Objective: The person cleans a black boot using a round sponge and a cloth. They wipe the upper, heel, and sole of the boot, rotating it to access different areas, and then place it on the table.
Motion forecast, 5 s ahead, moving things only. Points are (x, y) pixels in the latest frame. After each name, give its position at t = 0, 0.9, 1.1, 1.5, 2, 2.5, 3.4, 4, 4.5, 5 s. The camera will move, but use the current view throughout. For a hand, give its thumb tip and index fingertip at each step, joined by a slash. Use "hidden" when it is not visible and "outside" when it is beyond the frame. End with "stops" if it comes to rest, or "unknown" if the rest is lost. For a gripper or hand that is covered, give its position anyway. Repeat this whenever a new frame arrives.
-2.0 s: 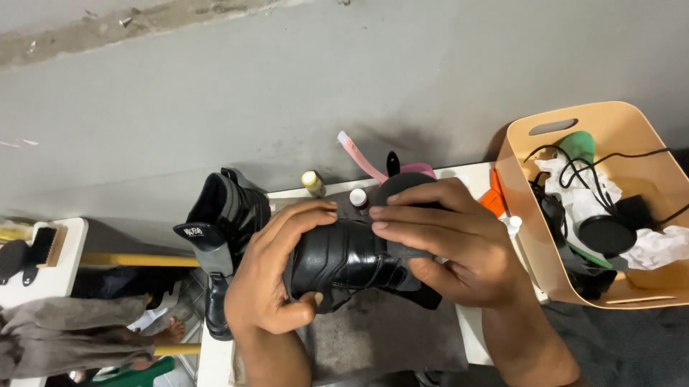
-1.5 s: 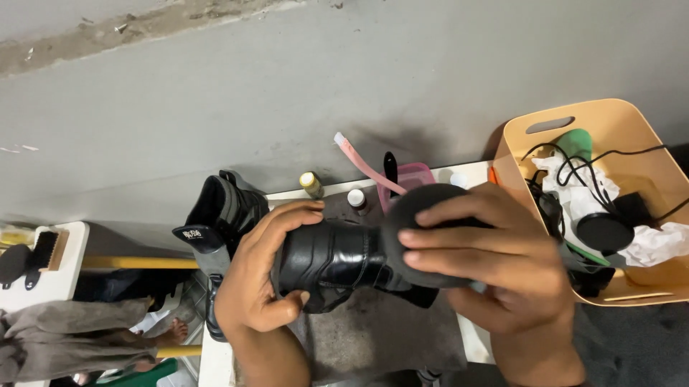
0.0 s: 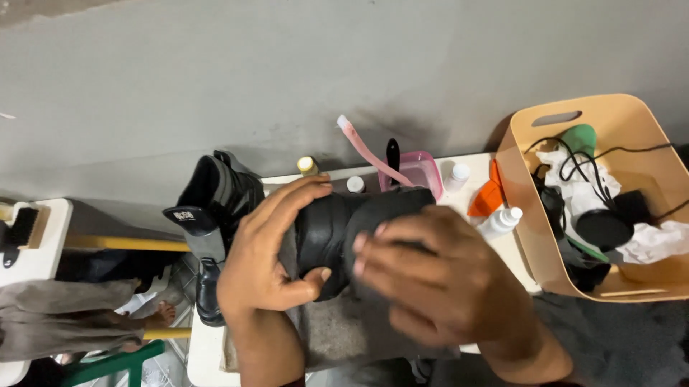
black leather boot: (336, 239) (336, 249) (335, 256) (360, 248) (328, 237) (318, 240) (312, 234) (292, 229) (318, 239) (300, 228)
round dark sponge: (388, 236) (394, 216) (396, 241) (409, 317) (500, 273) (482, 279) (364, 289) (349, 245) (358, 291) (388, 283)
left hand: (322, 268)/(329, 189) (346, 287)/(338, 199) (348, 294)/(342, 201) (352, 297)/(344, 200) (296, 273)/(285, 192) (294, 295)/(285, 206) (274, 257)/(278, 202) (262, 236)/(265, 189) (274, 256)/(280, 206) (246, 242)/(257, 195)
right hand: (388, 289)/(362, 260) (390, 266)/(366, 229) (403, 276)/(368, 257) outside/(396, 359) (500, 291)/(488, 260) (473, 304)/(462, 276) (367, 355)/(353, 304) (340, 277)/(317, 257) (356, 318)/(336, 310) (386, 301)/(370, 292)

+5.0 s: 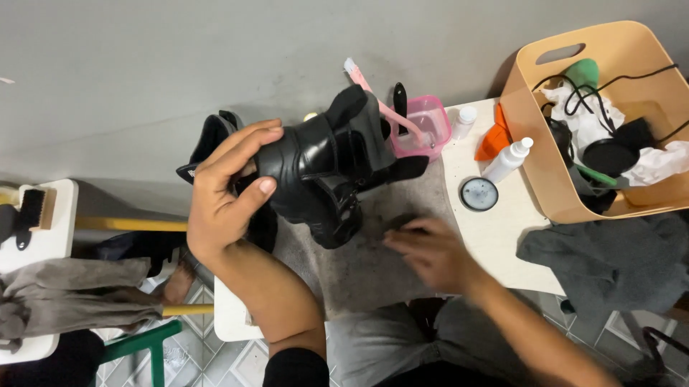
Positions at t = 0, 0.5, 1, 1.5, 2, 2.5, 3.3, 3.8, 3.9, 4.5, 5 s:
black leather boot: (323, 167) (334, 215) (311, 241) (308, 240) (306, 241) (300, 246) (297, 235) (285, 197) (287, 187) (289, 187) (292, 181)
round dark sponge: (404, 231) (497, 203) (481, 199) (378, 243) (367, 233) (375, 221) (377, 229) (492, 205) (487, 210) (492, 212) (375, 261)
left hand: (273, 181)/(278, 137) (268, 214)/(300, 154) (257, 194)/(306, 177) (269, 183)/(321, 177) (260, 178)/(310, 170) (254, 192)/(303, 184) (247, 175)/(291, 169) (222, 143)/(260, 115) (225, 131)/(256, 98) (220, 133)/(244, 104) (230, 140)/(246, 114)
right hand: (402, 249)/(386, 241) (490, 227)/(477, 207) (480, 211)/(473, 183) (384, 275)/(355, 277) (384, 249)/(359, 228) (396, 259)/(372, 220) (387, 254)/(370, 229) (495, 221)/(480, 198) (485, 229)/(473, 207) (499, 223)/(483, 202) (390, 260)/(375, 261)

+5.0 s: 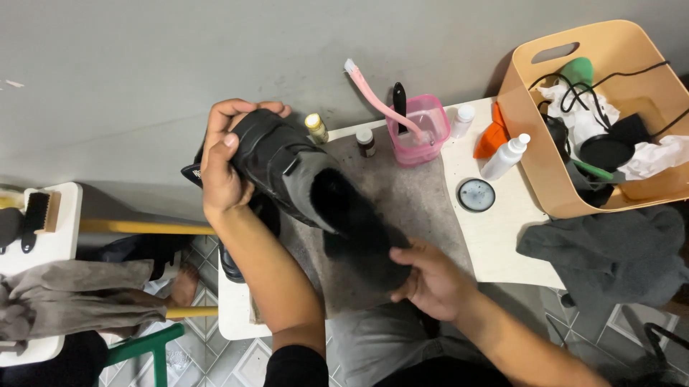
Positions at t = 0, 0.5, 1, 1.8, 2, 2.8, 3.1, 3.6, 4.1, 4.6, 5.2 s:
black leather boot: (296, 177) (298, 160) (311, 161) (309, 153) (312, 152) (313, 150) (306, 161) (302, 220) (308, 246) (322, 259) (333, 258)
round dark sponge: (379, 256) (429, 221) (476, 188) (372, 215) (363, 222) (393, 215) (370, 229) (401, 213) (391, 228) (381, 259) (402, 234)
left hand: (236, 137)/(250, 112) (224, 117)/(233, 100) (244, 116)/(250, 96) (236, 113)/(241, 98) (236, 112)/(241, 97) (238, 111)/(249, 92) (238, 120)/(257, 97) (236, 172)/(272, 162) (256, 200)/(295, 198) (283, 217)/(326, 214) (295, 218)/(339, 216)
right hand: (393, 254)/(379, 256) (446, 224)/(430, 220) (505, 197)/(477, 194) (360, 230)/(369, 207) (367, 244)/(359, 224) (398, 238)/(382, 218) (366, 245)/(363, 230) (391, 221)/(391, 198) (387, 229)/(380, 214) (380, 271)/(363, 239) (406, 236)/(393, 213)

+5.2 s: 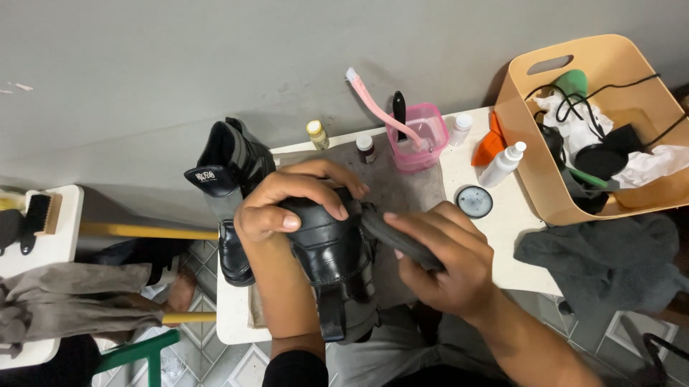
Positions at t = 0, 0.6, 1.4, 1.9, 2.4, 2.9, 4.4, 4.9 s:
black leather boot: (334, 260) (334, 263) (339, 260) (339, 261) (339, 260) (338, 260) (346, 264) (365, 281)
round dark sponge: (401, 238) (393, 244) (406, 230) (406, 228) (413, 205) (411, 223) (415, 239) (440, 319)
left hand: (297, 220)/(340, 219) (302, 225)/(345, 220) (304, 229)/(352, 213) (304, 229)/(351, 215) (303, 228)/(351, 212) (301, 226)/(349, 212) (314, 233)/(360, 217) (349, 253)/(390, 244)
right hand: (405, 240)/(392, 217) (384, 265)/(373, 238) (386, 227)/(383, 224) (384, 226)/(383, 226) (445, 174)/(399, 183) (404, 238)/(404, 205) (407, 243)/(399, 222) (464, 341)/(414, 306)

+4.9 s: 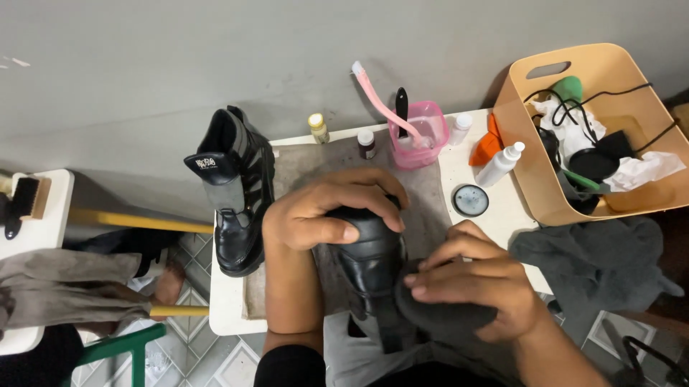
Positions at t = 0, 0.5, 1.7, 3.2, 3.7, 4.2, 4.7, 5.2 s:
black leather boot: (372, 263) (353, 240) (359, 158) (349, 145) (351, 146) (344, 148) (341, 145) (328, 144)
round dark sponge: (444, 303) (421, 297) (498, 214) (446, 203) (453, 210) (450, 209) (415, 208) (369, 230)
left hand: (359, 234)/(397, 229) (322, 200)/(360, 194) (308, 125)/(320, 103) (292, 123)/(305, 97) (292, 121)/(305, 94) (285, 120)/(299, 94) (285, 117)/(298, 90) (267, 117)/(281, 92)
right hand: (469, 323)/(417, 291) (432, 331)/(400, 295) (485, 211)/(492, 193) (453, 234)/(437, 191) (458, 217)/(450, 197) (459, 216)/(449, 197) (418, 238)/(414, 192) (373, 262)/(351, 246)

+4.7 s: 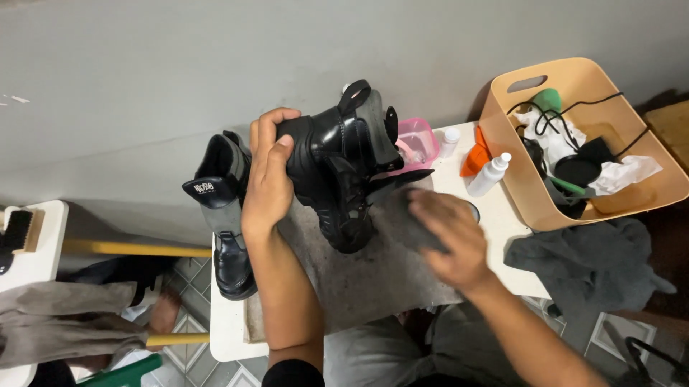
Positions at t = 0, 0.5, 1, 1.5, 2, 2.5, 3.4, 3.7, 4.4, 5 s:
black leather boot: (339, 163) (326, 163) (331, 167) (330, 204) (325, 251) (358, 257) (387, 264) (383, 259) (352, 234) (304, 247)
round dark sponge: (413, 220) (369, 244) (382, 245) (384, 246) (387, 248) (401, 274) (449, 283) (439, 315) (495, 231) (459, 225)
left hand: (285, 140)/(296, 114) (267, 140)/(279, 116) (270, 144)/(284, 118) (263, 178)/(299, 146) (274, 204)/(317, 188) (335, 216)/(374, 204) (342, 225)/(410, 210) (335, 219)/(405, 209) (263, 182)/(337, 170) (246, 196)/(286, 176)
right hand: (418, 249)/(411, 205) (375, 275)/(352, 261) (390, 260)/(367, 250) (383, 255)/(379, 252) (386, 258)/(381, 229) (428, 331)/(398, 267) (493, 312)/(431, 271) (457, 315)/(412, 320) (486, 237)/(478, 212) (468, 240)/(455, 215)

